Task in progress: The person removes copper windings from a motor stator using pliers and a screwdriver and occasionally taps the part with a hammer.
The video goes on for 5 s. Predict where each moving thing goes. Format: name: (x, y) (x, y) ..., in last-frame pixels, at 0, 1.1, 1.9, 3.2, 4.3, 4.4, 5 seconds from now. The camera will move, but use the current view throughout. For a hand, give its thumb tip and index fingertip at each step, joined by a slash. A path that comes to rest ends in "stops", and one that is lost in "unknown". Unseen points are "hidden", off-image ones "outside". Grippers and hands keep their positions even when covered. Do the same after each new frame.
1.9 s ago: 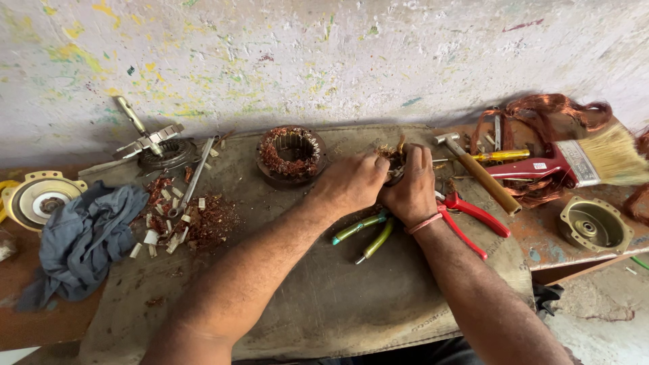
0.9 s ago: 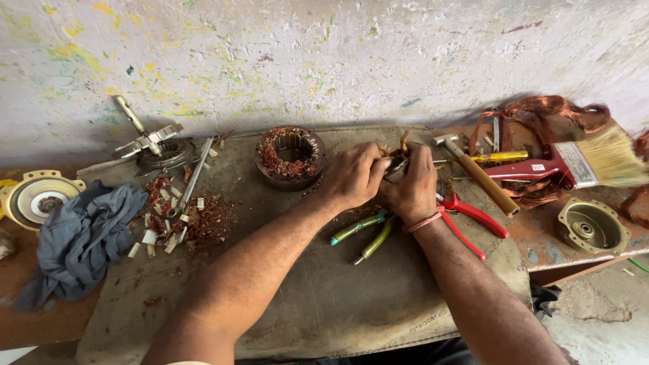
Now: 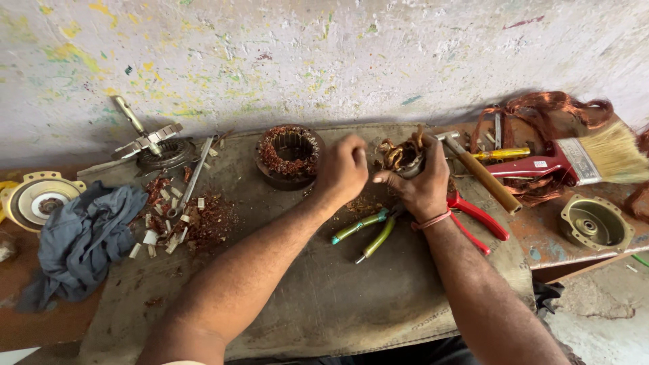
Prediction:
small motor stator with copper windings: (403, 159) (394, 166) (392, 168) (395, 164) (385, 167) (384, 169) (393, 168)
left hand: (362, 153)/(365, 152) (392, 168)/(386, 128) (389, 170)/(389, 146) (389, 167)/(381, 157) (364, 143)/(363, 148) (364, 146)/(361, 153) (398, 160)/(381, 153)
right hand: (373, 179)/(416, 138) (370, 184)/(390, 144) (368, 180)/(388, 156) (369, 172)/(391, 147) (362, 185)/(383, 150) (359, 189)/(378, 153) (372, 175)/(391, 147)

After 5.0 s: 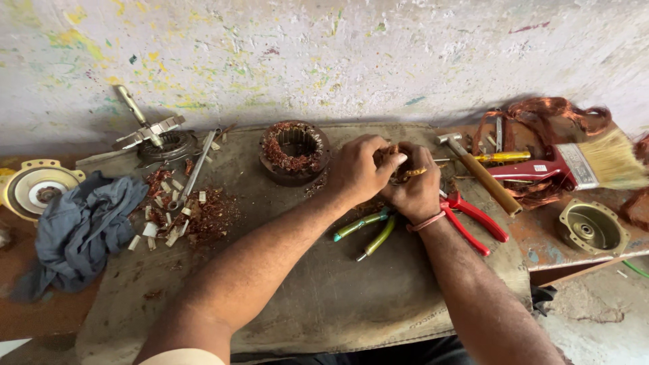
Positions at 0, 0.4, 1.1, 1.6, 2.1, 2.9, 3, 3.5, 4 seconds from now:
small motor stator with copper windings: (399, 165) (399, 164) (411, 152) (406, 160) (391, 162) (383, 173) (383, 171) (379, 176) (379, 176)
red-handled pliers: (463, 211) (463, 211) (463, 211) (463, 211) (463, 211) (450, 199) (455, 191) (434, 181) (424, 186)
left hand: (404, 157)/(387, 150) (397, 152)/(387, 154) (382, 134)/(378, 138) (397, 189)/(403, 156) (395, 195)/(390, 165) (387, 195)/(389, 148) (384, 194)/(390, 143) (383, 190)/(387, 134) (382, 194)/(388, 133)
right hand: (377, 172)/(397, 144) (373, 177)/(393, 144) (401, 172)/(411, 137) (442, 172)/(403, 139) (417, 155)/(399, 142) (450, 213)/(463, 208) (452, 206)/(461, 194) (439, 200)/(433, 182) (432, 208)/(433, 194)

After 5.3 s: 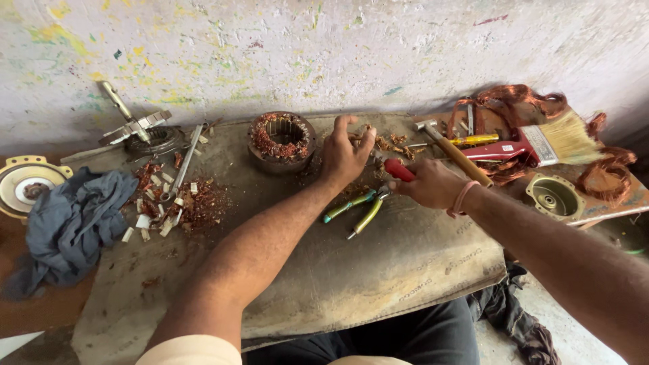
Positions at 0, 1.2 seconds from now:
red-handled pliers: (399, 169) (415, 175)
left hand: (372, 132)/(358, 121) (374, 137)/(371, 131)
right hand: (389, 185)/(410, 191) (408, 194)/(421, 196)

